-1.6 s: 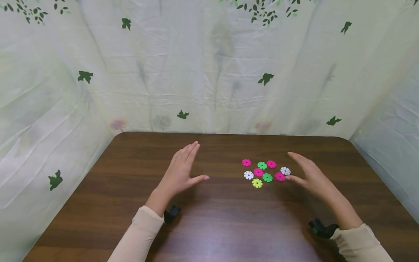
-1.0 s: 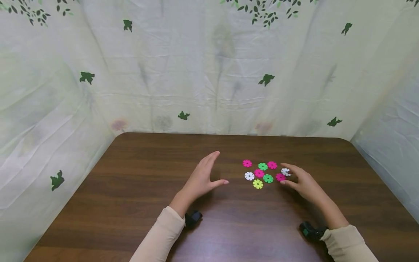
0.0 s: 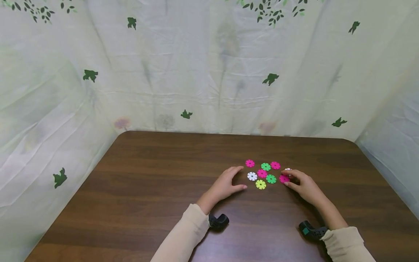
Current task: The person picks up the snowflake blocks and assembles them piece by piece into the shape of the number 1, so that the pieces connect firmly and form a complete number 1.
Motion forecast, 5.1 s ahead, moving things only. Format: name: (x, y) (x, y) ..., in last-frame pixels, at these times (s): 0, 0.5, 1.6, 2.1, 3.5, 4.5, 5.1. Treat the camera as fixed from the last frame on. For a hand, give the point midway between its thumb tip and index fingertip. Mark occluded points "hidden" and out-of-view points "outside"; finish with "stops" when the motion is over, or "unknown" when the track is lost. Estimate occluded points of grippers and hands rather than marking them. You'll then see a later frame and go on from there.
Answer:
white snowflake block: (252, 176) (252, 176) (248, 172) (241, 165) (238, 163) (239, 165) (236, 167)
pink snowflake block: (284, 179) (286, 180) (284, 177) (274, 168) (248, 163) (247, 165) (244, 167)
left hand: (239, 176) (244, 175) (244, 172) (236, 167) (233, 164) (234, 165) (239, 168)
right hand: (277, 178) (276, 179) (275, 174) (268, 168) (242, 165) (241, 164) (239, 167)

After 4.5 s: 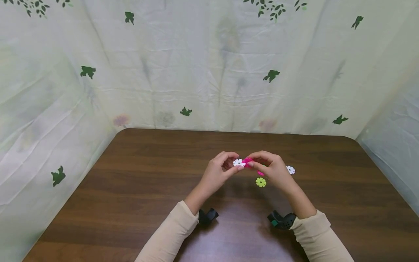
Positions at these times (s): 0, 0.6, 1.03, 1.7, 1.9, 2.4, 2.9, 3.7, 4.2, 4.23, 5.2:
green snowflake block: (271, 177) (271, 177) (271, 177) (271, 177) (271, 177) (271, 177) (272, 177) (265, 168) (256, 166) (255, 166) (250, 166)
right hand: (241, 163) (239, 165) (243, 161) (259, 166) (261, 169) (264, 174) (266, 176) (260, 169) (251, 167) (251, 167) (245, 167)

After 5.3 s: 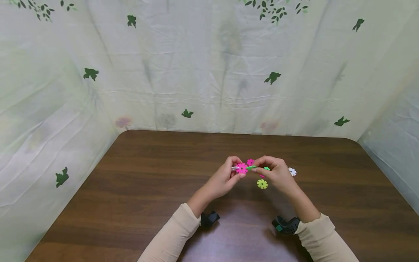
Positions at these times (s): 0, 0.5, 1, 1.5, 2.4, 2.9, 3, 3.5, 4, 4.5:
pink snowflake block: (242, 169) (241, 169) (241, 168) (240, 170) (236, 170) (234, 168) stops
green snowflake block: (251, 167) (250, 167) (249, 167) (249, 170) (246, 170) (243, 168) stops
right hand: (246, 168) (245, 168) (246, 167) (245, 168) (247, 166) (252, 174) (253, 176) (254, 181) (256, 184) (254, 178)

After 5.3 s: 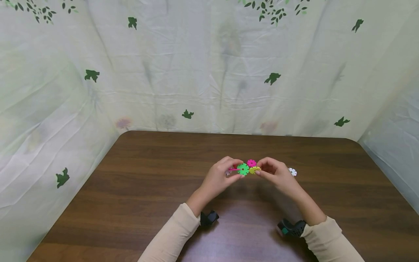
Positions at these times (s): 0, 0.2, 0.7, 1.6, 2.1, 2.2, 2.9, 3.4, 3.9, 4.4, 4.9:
green snowflake block: (243, 170) (243, 170) (242, 169) (242, 169) (239, 172) (239, 173) (235, 171) stops
yellow snowflake block: (255, 170) (254, 170) (252, 168) (250, 168) (247, 170) (247, 171) (243, 170) stops
right hand: (250, 171) (248, 170) (247, 170) (247, 168) (244, 169) (243, 170) (248, 165) (256, 165) (258, 171) (257, 174) (256, 175)

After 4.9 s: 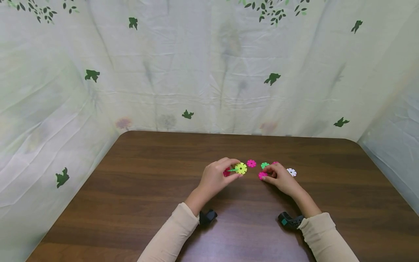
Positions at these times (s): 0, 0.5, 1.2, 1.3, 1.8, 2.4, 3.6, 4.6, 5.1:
pink snowflake block: (263, 175) (264, 177) (260, 169) (259, 169) (254, 170) (253, 171) (248, 172) (245, 174) (245, 172)
right hand: (256, 176) (257, 176) (254, 169) (253, 169) (249, 171) (248, 173) (245, 172) (243, 169) (259, 162)

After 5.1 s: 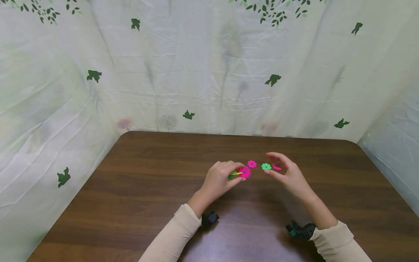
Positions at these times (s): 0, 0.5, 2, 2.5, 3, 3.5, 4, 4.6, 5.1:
white snowflake block: (293, 173) (293, 173) (291, 174) (288, 171) (279, 168) (268, 165) (257, 167) (252, 170) (251, 170)
right hand: (259, 162) (276, 163) (284, 173) (282, 169) (274, 167) (263, 165) (252, 167) (247, 171) (246, 171)

